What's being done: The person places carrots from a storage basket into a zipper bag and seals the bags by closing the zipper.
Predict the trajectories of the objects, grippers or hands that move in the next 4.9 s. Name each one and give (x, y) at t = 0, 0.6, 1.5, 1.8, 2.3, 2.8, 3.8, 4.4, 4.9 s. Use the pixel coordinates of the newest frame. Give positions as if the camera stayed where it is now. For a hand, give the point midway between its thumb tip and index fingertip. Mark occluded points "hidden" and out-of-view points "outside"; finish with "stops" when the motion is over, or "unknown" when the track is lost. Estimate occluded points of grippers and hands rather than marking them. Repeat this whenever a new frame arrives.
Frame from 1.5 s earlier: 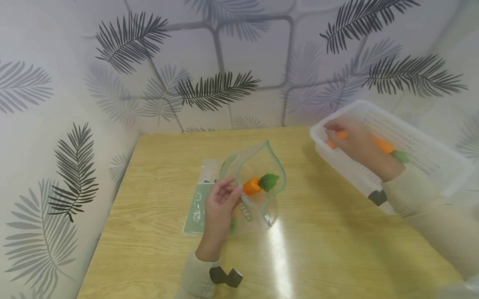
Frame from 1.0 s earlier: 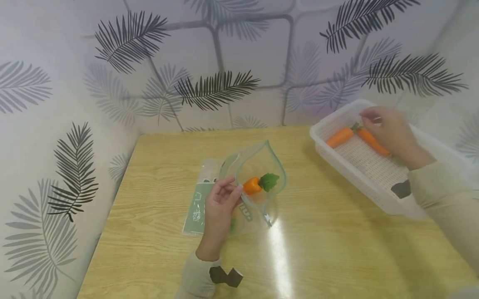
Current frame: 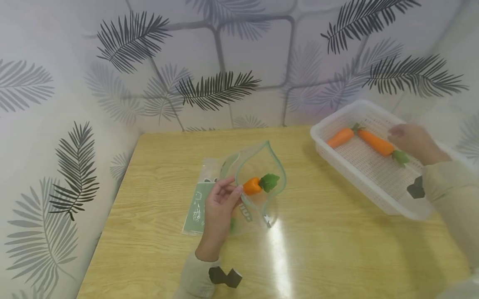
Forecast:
orange carrot with green leaves: (379, 144) (377, 143) (374, 143) (373, 143) (380, 138) (391, 128) (364, 110) (325, 134) (294, 152)
right hand: (378, 135) (376, 147) (373, 150) (371, 149) (377, 141) (390, 127) (369, 111) (336, 132) (303, 150)

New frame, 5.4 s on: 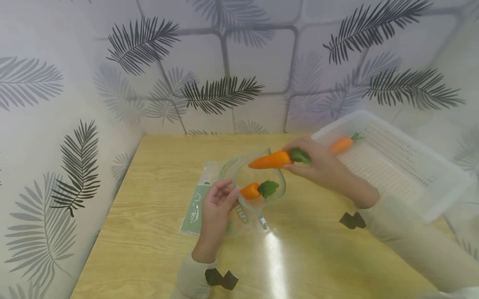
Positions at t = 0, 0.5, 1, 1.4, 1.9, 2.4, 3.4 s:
orange carrot with green leaves: (274, 160) (263, 163) (259, 163) (249, 176) (243, 178) stops
right hand: (283, 159) (270, 161) (265, 162) (262, 163) (281, 156) (324, 136) (356, 133)

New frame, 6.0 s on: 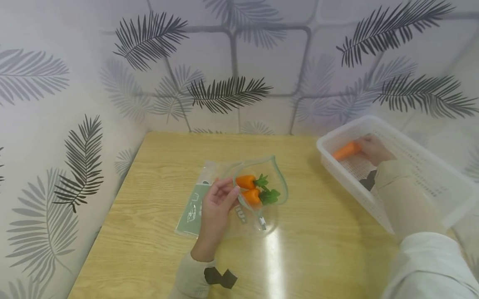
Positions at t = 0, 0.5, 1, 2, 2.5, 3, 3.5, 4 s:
orange carrot with green leaves: (348, 150) (355, 147) (359, 141) (339, 128) (319, 140) (306, 157) (296, 161) (286, 162)
right hand: (345, 143) (356, 135) (361, 130) (345, 118) (327, 128) (312, 146) (303, 152) (292, 156)

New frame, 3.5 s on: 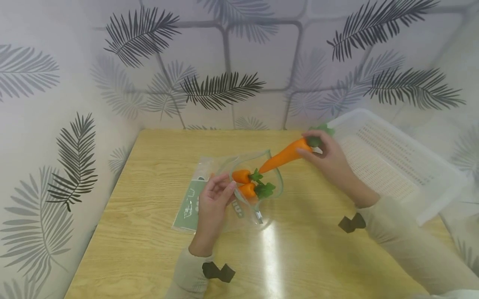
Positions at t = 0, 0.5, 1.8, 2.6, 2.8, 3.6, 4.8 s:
clear zipper bag with green seal: (239, 189) (239, 189) (238, 189) (239, 189) (239, 189) (239, 193) (248, 196)
orange carrot with green leaves: (249, 191) (249, 191) (249, 191) (249, 191) (249, 191) (249, 191) (242, 204)
orange carrot with green leaves: (242, 177) (242, 177) (242, 177) (242, 177) (242, 177) (242, 177) (244, 190)
orange carrot with green leaves: (289, 154) (279, 155) (271, 157) (262, 160) (260, 162) (248, 175) (247, 181)
right hand: (296, 145) (286, 150) (279, 151) (268, 157) (266, 158) (272, 155) (277, 168)

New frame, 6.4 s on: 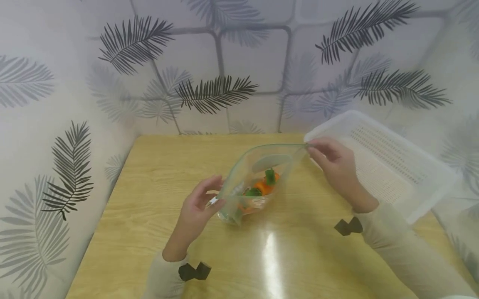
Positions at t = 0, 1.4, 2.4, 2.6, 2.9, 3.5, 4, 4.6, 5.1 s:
clear zipper bag with green seal: (256, 181) (258, 183) (269, 187) (270, 187) (269, 187) (269, 190) (262, 192) (262, 189) (259, 187)
orange carrot with green leaves: (251, 203) (242, 216) (252, 217) (252, 219) (252, 218) (253, 224) (246, 222) (249, 221) (243, 221)
orange carrot with green leaves: (261, 189) (252, 207) (258, 211) (260, 214) (259, 212) (261, 217) (259, 215) (261, 213) (257, 214)
orange carrot with green leaves: (270, 179) (264, 202) (272, 207) (271, 209) (269, 207) (269, 210) (267, 208) (269, 207) (265, 207)
left hand: (225, 188) (206, 161) (233, 159) (235, 161) (237, 164) (232, 167) (211, 168) (208, 165) (203, 161)

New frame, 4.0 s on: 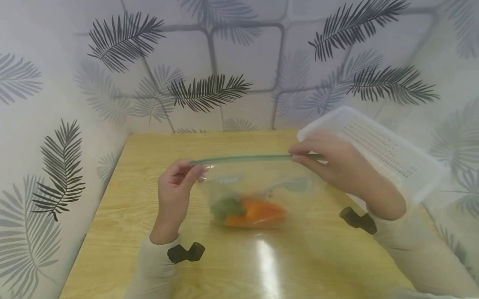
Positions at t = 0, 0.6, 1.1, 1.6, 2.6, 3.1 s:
clear zipper bag with green seal: (258, 190) (258, 188) (255, 186) (253, 174) (249, 124) (250, 103)
orange carrot with green leaves: (242, 222) (244, 221) (239, 220) (239, 210) (239, 163) (240, 136)
orange carrot with green leaves: (255, 214) (257, 212) (252, 213) (254, 204) (251, 158) (250, 132)
orange carrot with green leaves: (263, 207) (265, 206) (261, 206) (260, 198) (257, 154) (256, 128)
left hand: (206, 167) (202, 165) (197, 161) (196, 146) (203, 96) (209, 84)
right hand: (290, 158) (324, 155) (322, 156) (321, 141) (298, 88) (294, 78)

